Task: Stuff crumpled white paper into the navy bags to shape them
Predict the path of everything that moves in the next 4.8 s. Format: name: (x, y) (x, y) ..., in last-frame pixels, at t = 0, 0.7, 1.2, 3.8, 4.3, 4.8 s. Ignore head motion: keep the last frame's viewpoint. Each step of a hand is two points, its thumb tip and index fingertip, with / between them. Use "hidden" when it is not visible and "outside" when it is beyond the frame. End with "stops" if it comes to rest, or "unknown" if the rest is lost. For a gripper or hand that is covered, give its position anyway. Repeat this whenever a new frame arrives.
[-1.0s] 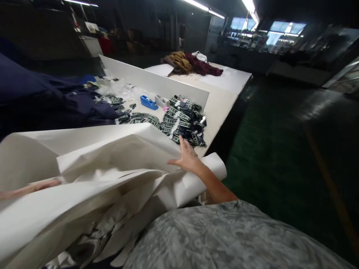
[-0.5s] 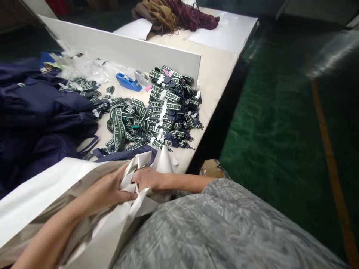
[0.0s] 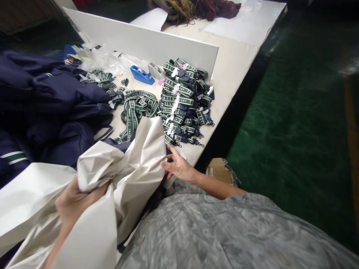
large crumpled white paper sheet: (98, 191) (89, 196) (89, 192) hidden (94, 192) (112, 182)
navy zippered bag: (151, 205) (127, 229) (126, 222) (134, 207) (129, 193) (125, 181)
left hand: (106, 181)/(92, 173) (139, 161)/(135, 147) (135, 158)/(129, 150) unknown
right hand: (160, 163)/(168, 144) (153, 164)/(153, 164) (162, 161)/(158, 161) (153, 164)/(158, 166) unknown

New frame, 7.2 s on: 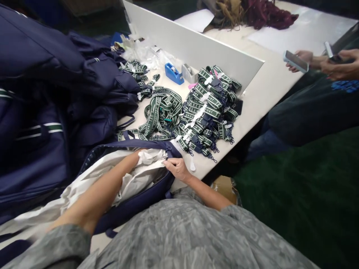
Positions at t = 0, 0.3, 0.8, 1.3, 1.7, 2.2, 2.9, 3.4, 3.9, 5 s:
large crumpled white paper sheet: hidden (121, 192) (114, 198) (111, 197) (127, 194) (114, 197) (105, 207) (66, 232) (134, 192) (140, 194)
navy zippered bag: (129, 187) (123, 201) (122, 206) (124, 198) (128, 195) (124, 195) (112, 214) (93, 234) (137, 201) (127, 208)
right hand: (163, 164)/(174, 171) (163, 172)/(171, 178) (160, 188)/(161, 181) (160, 175)/(159, 173) (120, 182)/(116, 179) (118, 169)/(123, 167) (109, 224)/(94, 222) (73, 250)/(52, 249) (148, 221)/(149, 216) (111, 218)/(107, 211)

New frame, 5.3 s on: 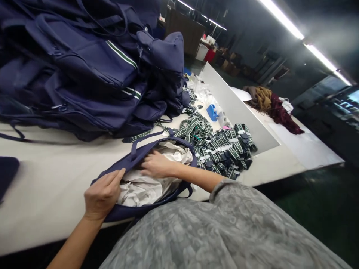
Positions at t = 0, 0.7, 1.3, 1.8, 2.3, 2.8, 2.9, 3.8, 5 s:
large crumpled white paper sheet: (156, 175) (150, 175) (165, 183) (174, 172) (162, 166) (160, 176) (165, 177) hidden (149, 154)
navy zippered bag: (145, 181) (150, 177) (165, 169) (173, 169) (158, 161) (161, 172) (164, 173) (156, 175) (138, 179)
left hand: (113, 179)/(124, 169) (155, 145)/(161, 141) (162, 165)/(182, 161) unknown

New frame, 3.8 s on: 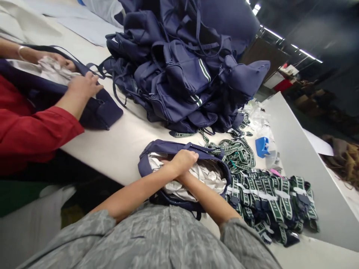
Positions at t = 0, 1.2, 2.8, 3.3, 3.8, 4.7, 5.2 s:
large crumpled white paper sheet: hidden (189, 154) (193, 162) (194, 166) (189, 173) (191, 170) (191, 175)
navy zippered bag: (185, 176) (173, 170) (174, 173) (173, 174) (174, 172) (187, 169) (193, 170)
left hand: (191, 158)/(194, 160) (171, 158)/(170, 163) (175, 167)/(173, 171) (170, 179)/(169, 182) (170, 178)/(169, 180) (212, 159)/(211, 151) (221, 170)/(216, 167)

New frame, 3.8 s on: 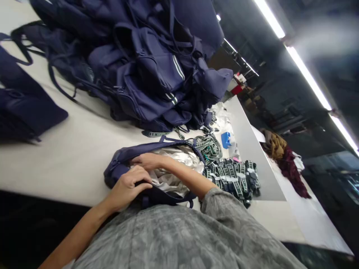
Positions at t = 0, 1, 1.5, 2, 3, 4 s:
large crumpled white paper sheet: (171, 173) (172, 170) (173, 175) (177, 176) hidden (187, 174)
navy zippered bag: (156, 176) (168, 170) (174, 170) (182, 171) (182, 168) (184, 178)
left hand: (153, 183)/(152, 186) (191, 156)/(189, 149) (198, 165)/(194, 163) (198, 166)/(191, 163) unknown
right hand: (136, 168)/(138, 169) (204, 162)/(207, 156) (197, 159)/(196, 155) (203, 169)/(206, 163) (201, 186)/(201, 184) (198, 181)/(197, 186)

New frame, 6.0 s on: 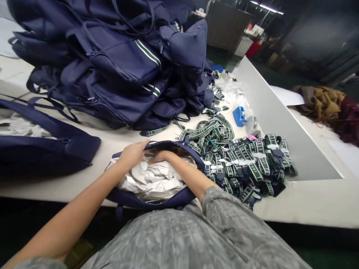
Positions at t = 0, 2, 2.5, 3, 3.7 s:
large crumpled white paper sheet: (154, 178) (154, 187) (176, 157) (177, 167) (176, 164)
navy zippered bag: (157, 178) (155, 178) (178, 163) (181, 163) (184, 166)
right hand: (148, 165)/(147, 151) (177, 168)/(181, 161) (207, 175)/(205, 173) (208, 175)/(207, 180) (200, 177)/(200, 172)

